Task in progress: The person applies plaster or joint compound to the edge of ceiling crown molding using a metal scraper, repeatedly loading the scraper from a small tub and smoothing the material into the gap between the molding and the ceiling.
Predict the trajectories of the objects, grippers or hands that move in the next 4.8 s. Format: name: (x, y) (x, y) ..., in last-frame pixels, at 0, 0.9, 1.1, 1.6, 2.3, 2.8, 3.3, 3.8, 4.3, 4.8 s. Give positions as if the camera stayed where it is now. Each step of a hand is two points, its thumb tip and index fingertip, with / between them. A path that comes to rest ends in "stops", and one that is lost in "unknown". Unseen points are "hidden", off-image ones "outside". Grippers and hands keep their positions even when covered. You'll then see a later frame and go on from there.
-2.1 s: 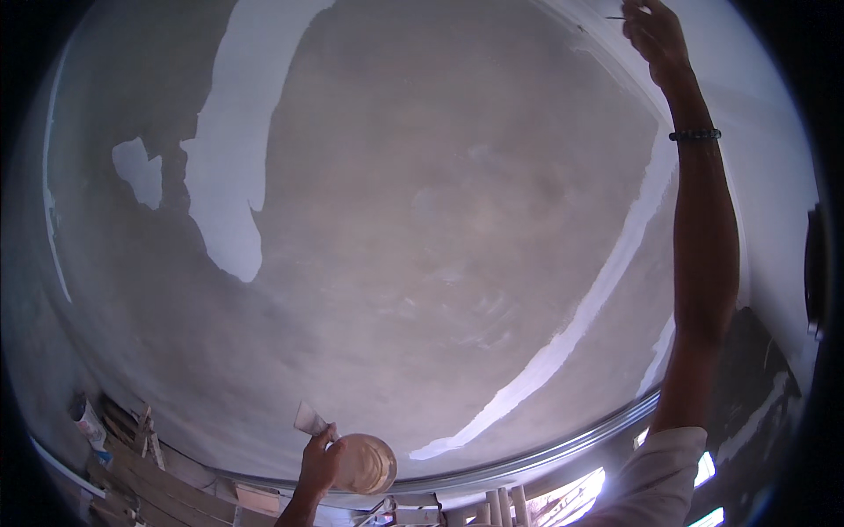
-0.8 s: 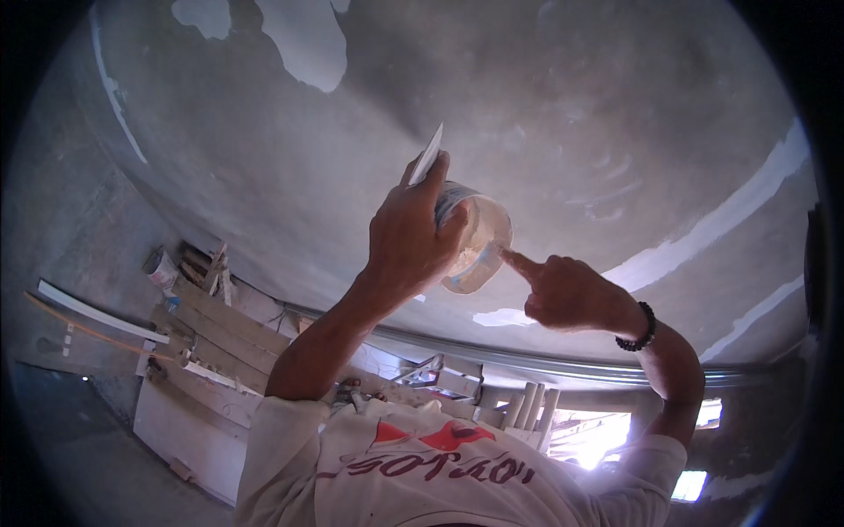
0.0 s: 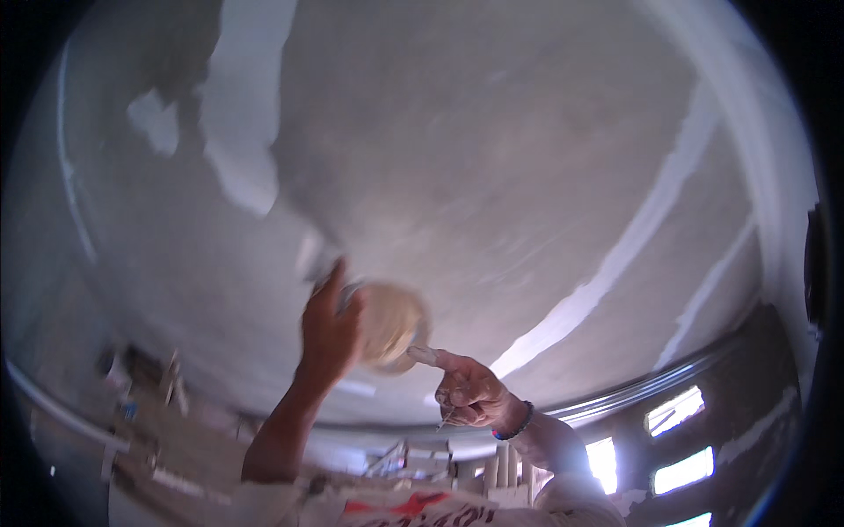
small round plaster tub: (388, 327) (376, 351) (373, 353) (376, 360) (387, 367) (428, 389) (509, 400) (548, 363) stops
metal scraper: (320, 261) (314, 304) (312, 306) (323, 313) (348, 309) (399, 328) (520, 337) (569, 337) (552, 352) (546, 353)
left hand: (358, 293)/(339, 262) (350, 326)/(336, 299) (349, 328)/(334, 300) (355, 336)/(343, 310) (371, 338)/(365, 312) (420, 361)/(414, 335) (517, 373)/(515, 358) (565, 350)/(557, 353) (565, 352)/(546, 348) (558, 358)/(536, 351)
right hand: (459, 392)/(415, 347) (654, 24)/outside (670, 49)/(637, 8) (645, 23)/outside outside (729, 131)/(713, 89) (728, 290)/(734, 259) (554, 480)/(562, 471) (473, 506)/(480, 507) (458, 507)/(463, 509)

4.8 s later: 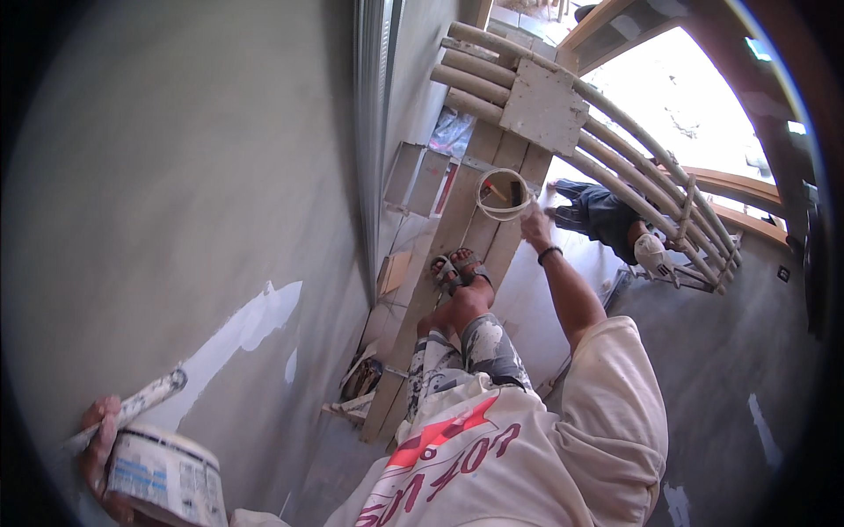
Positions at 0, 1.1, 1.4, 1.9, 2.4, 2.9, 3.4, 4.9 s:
small round plaster tub: (165, 480) (176, 488) (224, 438) (280, 361) (336, 347) (312, 352) (343, 293) hidden
metal scraper: (129, 407) (78, 408) (103, 317) (168, 150) (243, 71) (224, 25) hidden hidden
left hand: (137, 477)/(137, 392) (135, 465)/(127, 404) (151, 392)/(169, 332) (211, 286)/(263, 203) (257, 248)/(295, 152) (235, 235)/(239, 110) (296, 189)/(282, 120) unknown
right hand: (521, 215)/(529, 201) (403, 486)/(295, 416) (383, 418)/(271, 420) (450, 366)/(340, 366) (549, 363)/(478, 365) (603, 408)/(507, 349) (413, 425)/(301, 242) unknown

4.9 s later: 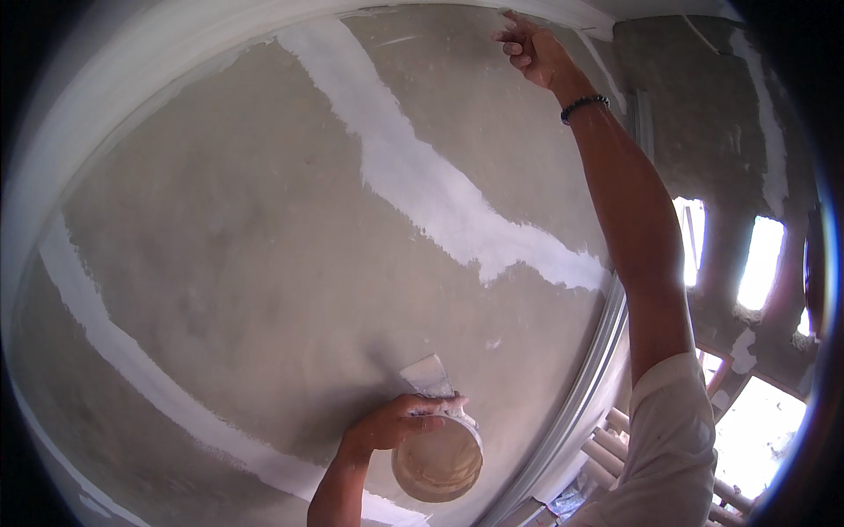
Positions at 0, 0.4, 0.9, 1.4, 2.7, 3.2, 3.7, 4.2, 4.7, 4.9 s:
small round plaster tub: (437, 456) (438, 454) (443, 450) (444, 448) (442, 451) (442, 454) (447, 453) (454, 444) stops
metal scraper: (430, 382) (432, 380) (436, 377) (436, 374) (434, 376) (436, 382) (440, 378) (442, 369) stops
left hand: (444, 423)/(461, 403) (446, 422)/(462, 402) (449, 418)/(465, 400) (449, 416)/(465, 398) (447, 419)/(463, 400) (448, 421)/(463, 401) (453, 417)/(467, 399) stops
right hand: (513, 22)/(503, 15) (484, 22)/(477, 17) (347, 42)/(358, 62) (415, 37)/(403, 8) (315, 36)/(304, 37) (533, 52)/(510, 16) (451, 43)/(436, 18) (305, 60)/(304, 51) (474, 28)/(470, 11) (465, 22)/(469, 29)

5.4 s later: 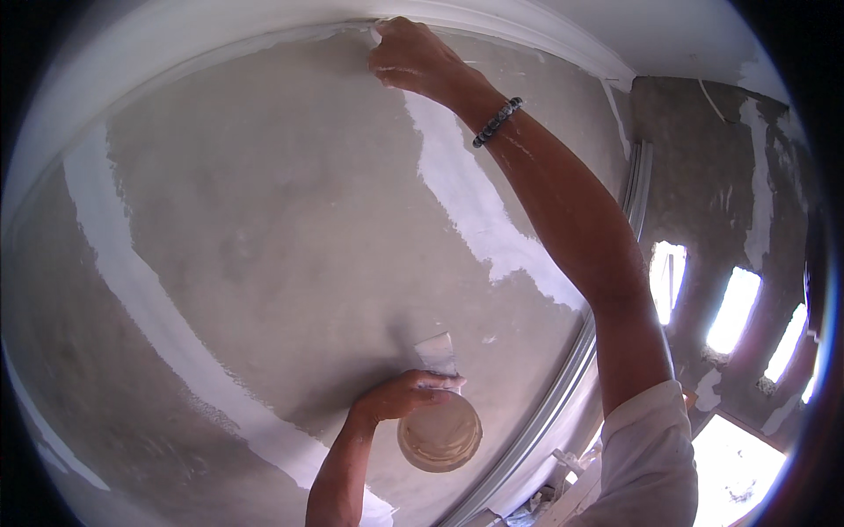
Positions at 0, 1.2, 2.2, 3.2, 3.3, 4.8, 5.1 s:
small round plaster tub: (439, 431) (456, 423) (445, 435) (442, 417) (439, 417) (521, 491) (525, 490)
metal scraper: (438, 358) (451, 350) (447, 363) (441, 355) (437, 352) (536, 436) (535, 434)
left hand: (450, 396)/(463, 384) (460, 390)/(471, 379) (454, 401)/(464, 385) (448, 394)/(459, 376) (440, 401)/(451, 383) (534, 461)/(528, 447) (535, 461)/(524, 447)
right hand: (390, 71)/(377, 60) (237, 84)/(241, 87) (495, 51)/(465, 30) (488, 54)/(491, 60) (480, 92)/(480, 93) (541, 494)/(535, 472) (530, 486)/(521, 476)

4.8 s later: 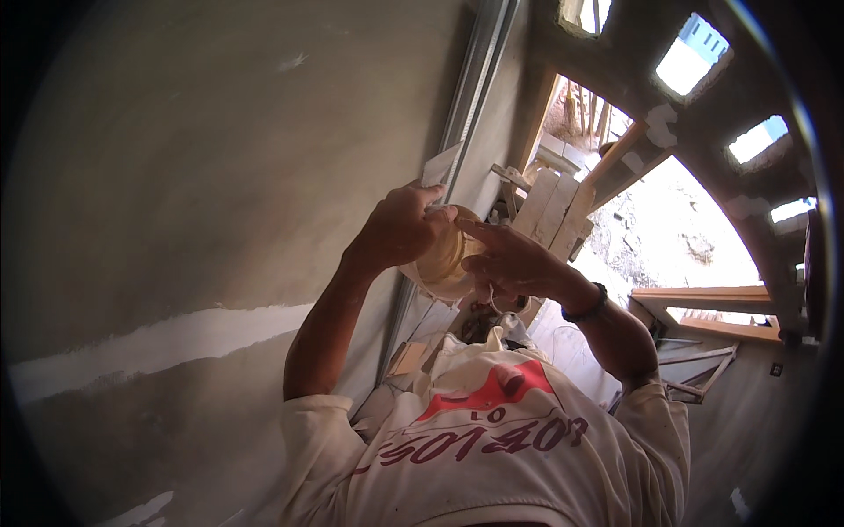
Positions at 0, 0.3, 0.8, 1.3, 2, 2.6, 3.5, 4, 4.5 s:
small round plaster tub: (446, 257) (450, 254) (446, 257) (381, 229) (329, 215) (300, 184) (299, 159) stops
metal scraper: (439, 173) (436, 170) (427, 173) (352, 140) (312, 132) (272, 96) (263, 80) (269, 76) (264, 72)
left hand: (446, 211)/(434, 189) (447, 211)/(429, 190) (442, 213)/(428, 197) (373, 185)/(378, 166) (324, 174)/(338, 157) (296, 134)/(319, 113) (288, 112)/(314, 103) stops
right hand: (469, 265)/(453, 228) (451, 253)/(435, 239) (477, 264)/(450, 250) (543, 272)/(504, 238) (572, 171)/(534, 116) unknown

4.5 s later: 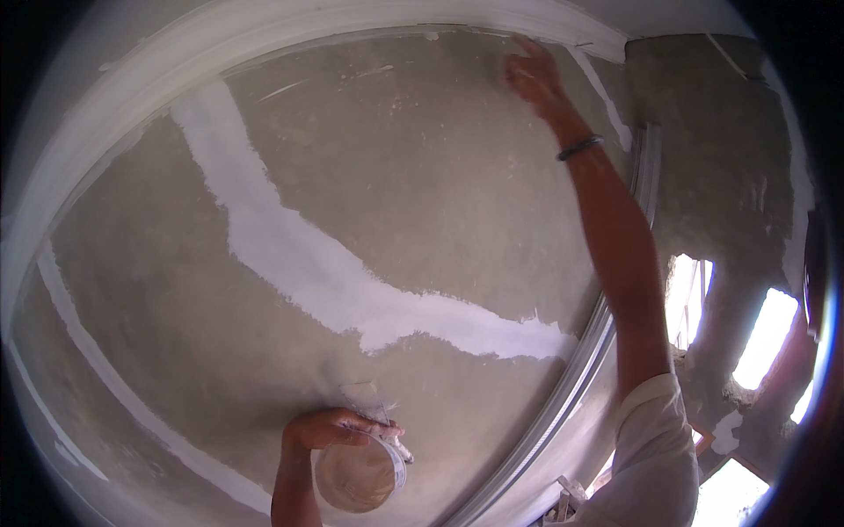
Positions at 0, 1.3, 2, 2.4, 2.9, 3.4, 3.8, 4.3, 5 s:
small round plaster tub: (360, 473) (360, 475) (360, 476) (362, 477) (365, 473) (370, 475) (372, 474) (376, 479) (382, 476)
metal scraper: (367, 402) (367, 409) (362, 409) (368, 412) (371, 407) (374, 406) (375, 403) (379, 404) (388, 401)
left hand: (367, 447)/(391, 436) (370, 449)/(393, 439) (367, 450)/(391, 438) (370, 449)/(393, 438) (374, 447)/(397, 434) (380, 445)/(401, 434) (380, 443)/(400, 431) (386, 444)/(405, 431) (391, 443)/(410, 430)
right hand: (498, 60)/(493, 57) (394, 64)/(391, 59) (535, 77)/(521, 44) (456, 68)/(453, 61) (326, 95)/(320, 86) (441, 65)/(448, 64) (291, 102)/(294, 98) (444, 43)/(408, 27) (324, 59)/(337, 78)

